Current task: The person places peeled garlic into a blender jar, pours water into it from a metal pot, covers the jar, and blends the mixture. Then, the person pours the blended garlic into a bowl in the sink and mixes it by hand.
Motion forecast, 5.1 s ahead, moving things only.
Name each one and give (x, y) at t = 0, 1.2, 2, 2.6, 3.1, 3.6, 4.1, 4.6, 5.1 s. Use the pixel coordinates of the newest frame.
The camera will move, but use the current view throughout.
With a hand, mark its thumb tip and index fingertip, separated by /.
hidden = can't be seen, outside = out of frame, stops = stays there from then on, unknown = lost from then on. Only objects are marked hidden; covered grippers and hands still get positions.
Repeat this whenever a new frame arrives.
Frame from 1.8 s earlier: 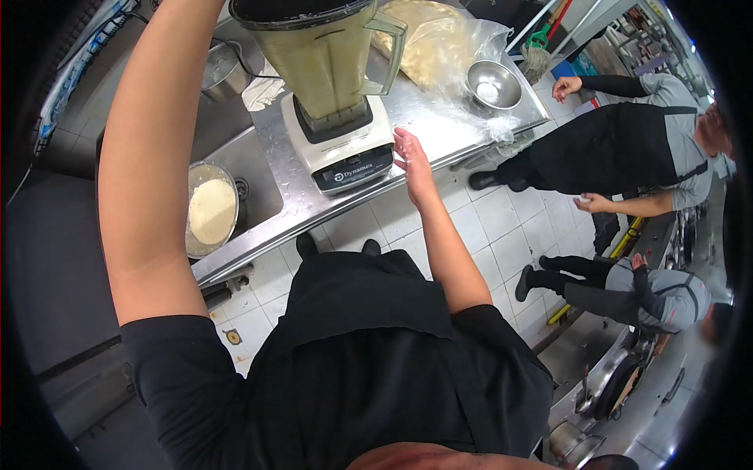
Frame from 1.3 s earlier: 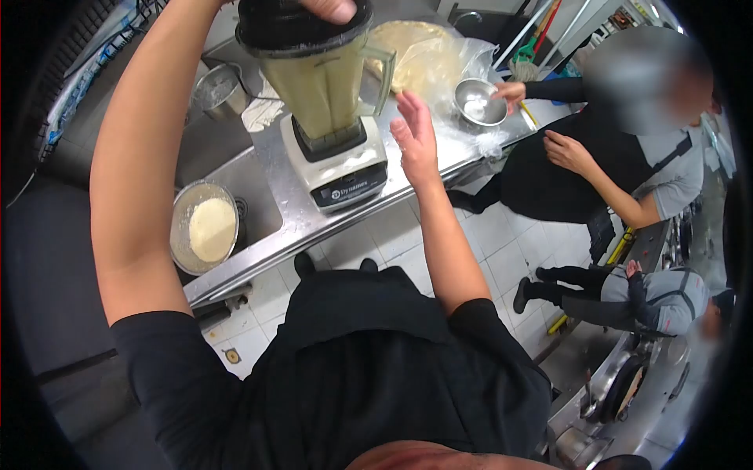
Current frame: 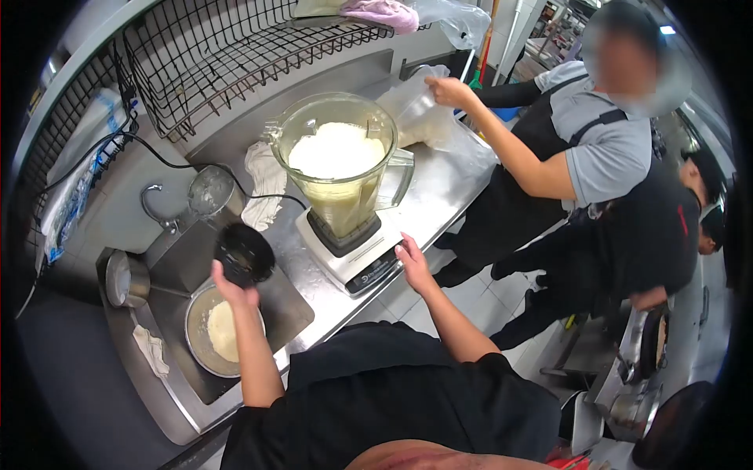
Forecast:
clear blender jar: (337, 174) (337, 174) (342, 168) (208, 256) (221, 310) (224, 314) (227, 320) (221, 316) (214, 321)
black blender lid: (244, 255) (347, 133) (250, 252) (248, 243) (247, 237) stops
left hand: (214, 263)/(225, 244) (360, 143)/(371, 90) (223, 259)/(236, 241) (229, 291)/(231, 285) (172, 241)/(182, 243) (161, 246)/(167, 244) (208, 335)/(211, 333) (222, 331)/(226, 330) (226, 325)/(232, 322)
right hand: (397, 249)/(397, 234) (397, 248)/(397, 233) (390, 169)/(391, 162) (214, 252)/(217, 233) (222, 316)/(238, 310) (221, 320)/(239, 313) (209, 325)/(223, 313) (202, 334)/(212, 319) (192, 345)/(198, 328)

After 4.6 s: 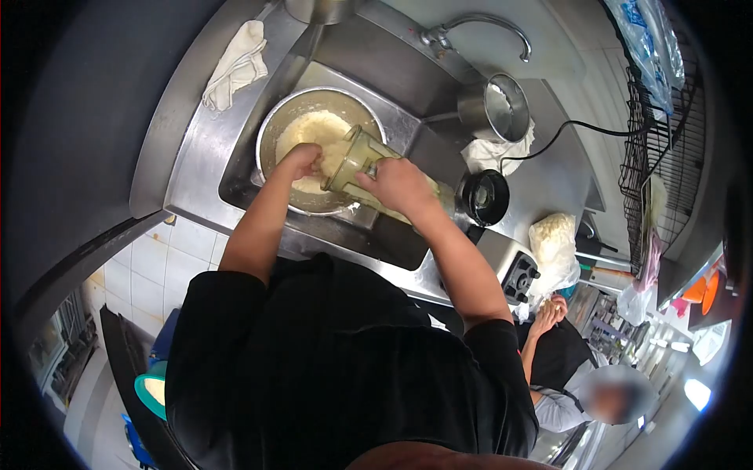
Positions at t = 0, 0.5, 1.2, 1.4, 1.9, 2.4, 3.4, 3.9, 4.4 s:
clear blender jar: (379, 179) (372, 180) (363, 173) (359, 170) (360, 167) (353, 179) (456, 227) (566, 281) (609, 367)
left hand: (322, 151)/(324, 154) (328, 148)/(334, 152) (325, 149)/(332, 146) (323, 149)/(334, 145) (330, 139)/(343, 142) (331, 141)/(346, 144) (321, 149)/(321, 143) stops
right hand: (358, 178)/(383, 180) (342, 178)/(367, 171) (334, 172)/(359, 160) (332, 168)/(352, 158) (326, 158)/(337, 148) (338, 146)/(362, 136) (490, 227)/(490, 230) (555, 317)/(550, 313) (573, 343)/(570, 338)

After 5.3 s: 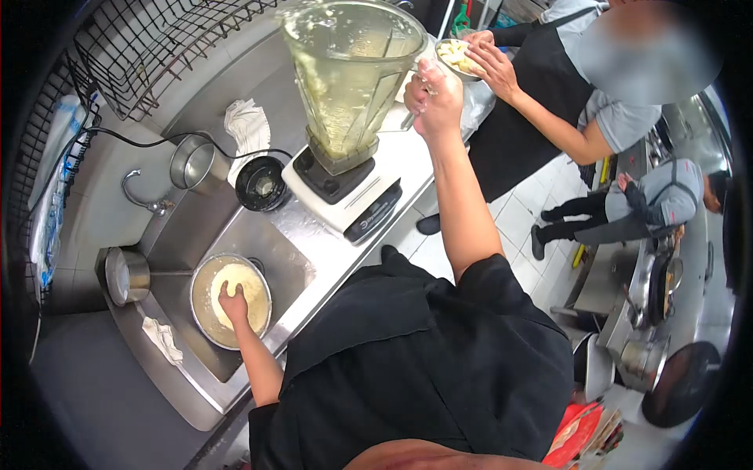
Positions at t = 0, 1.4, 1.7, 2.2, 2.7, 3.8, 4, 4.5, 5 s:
clear blender jar: (348, 82) (395, 79) (388, 84) (389, 85) (385, 95) (384, 99) (382, 97) (369, 50) (219, 143)
steel saucepan: (198, 164) (198, 164) (198, 164) (198, 164) (198, 164) (217, 238) (226, 248) (222, 243) (190, 241)
left hand: (239, 287)/(225, 282) (266, 288)/(261, 288) (261, 280)/(259, 281) (213, 235)/(216, 243) (185, 181)/(197, 193) (213, 263)/(212, 259) (222, 276)/(221, 273) (214, 278)/(212, 265) (177, 273)/(177, 258)
right hand: (424, 59)/(421, 79) (430, 63)/(431, 72) (419, 70)/(417, 78) (420, 86)/(427, 102) (419, 110)/(424, 120) (418, 112)/(420, 125) (414, 109)/(419, 120) (409, 62)/(417, 79) (294, 108)/(315, 129)

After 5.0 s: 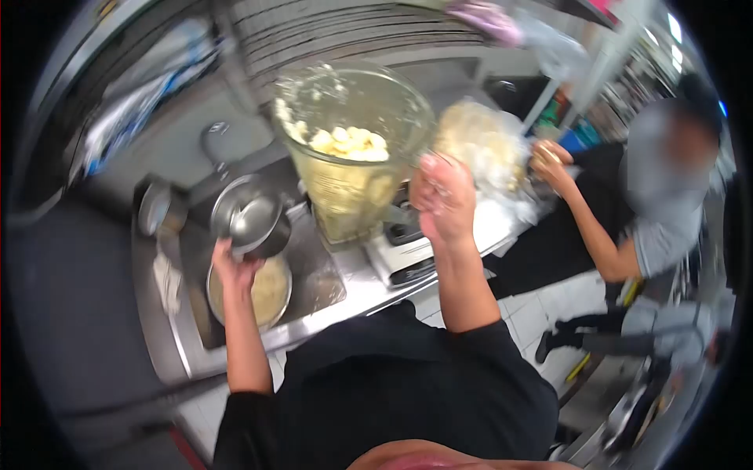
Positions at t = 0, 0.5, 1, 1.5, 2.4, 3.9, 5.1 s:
clear blender jar: (351, 153) (274, 239) (261, 231) (265, 225) (276, 205) (433, 150) (427, 157)
steel saucepan: (251, 216) (195, 197) (194, 188) (195, 183) (219, 175) (276, 152) (276, 152)
left hand: (228, 238)/(232, 225) (178, 217)/(180, 219) (176, 212)/(173, 198) (177, 206)/(169, 194) (202, 186)/(210, 184) (232, 160)/(239, 161) (332, 184)/(327, 206)
right hand: (428, 158)/(433, 182) (300, 243)/(318, 255) (281, 233)/(293, 245) (288, 233)/(302, 244) (309, 222)/(320, 234) (526, 177)/(508, 173) (497, 166)/(484, 172)

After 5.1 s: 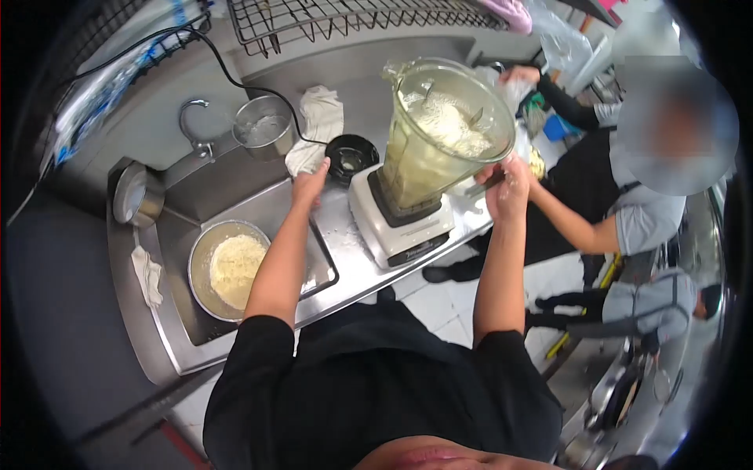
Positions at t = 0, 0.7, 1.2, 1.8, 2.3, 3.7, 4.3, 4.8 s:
clear blender jar: (438, 139) (449, 159) stops
black blender lid: (351, 159) (318, 176) (578, 154) (560, 131) (546, 139) (507, 139) (503, 137) (498, 136)
left hand: (321, 161)/(314, 184) (282, 178)/(271, 180) (476, 150)/(522, 118) (481, 149)/(489, 108) (521, 112)/(512, 74) (520, 104)/(509, 67) stops
right hand: (508, 153)/(493, 157) (501, 232)/(503, 231) (488, 190)/(490, 190) (504, 142)/(514, 81) (506, 179)/(517, 129) (440, 238)/(444, 214) unknown

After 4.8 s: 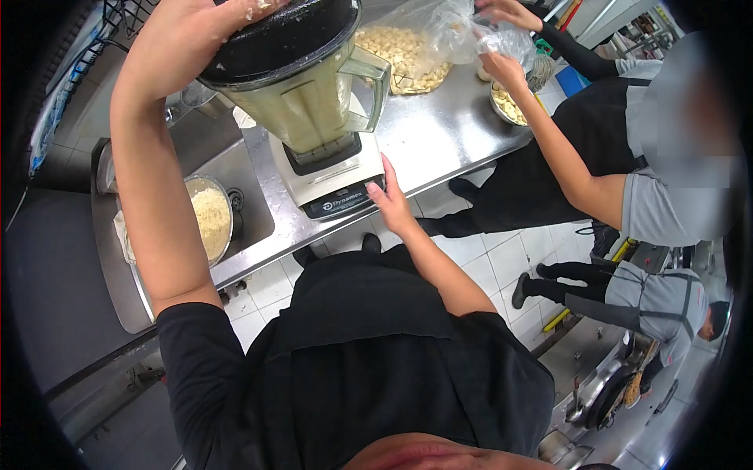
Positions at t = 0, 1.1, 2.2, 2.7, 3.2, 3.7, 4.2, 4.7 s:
clear blender jar: (304, 101) (190, 68) (194, 180) (144, 182) (230, 22) (408, 59) (413, 92) (418, 93)
black blender lid: (282, 38) (251, 121) (267, 106) stops
left hand: outside (232, 131)/(246, 124) (191, 211)/(197, 209) (178, 210)/(184, 207) (201, 217)/(203, 221) (217, 232)/(215, 231) (212, 226)/(206, 221) (195, 209)/(196, 206)
right hand: (370, 185)/(381, 156) (272, 35)/(286, 29) (177, 229)/(178, 222) (141, 213)/(146, 197) (307, 13)/outside (466, 84)/(471, 92) (464, 120)/(451, 134) (465, 125)/(451, 137)

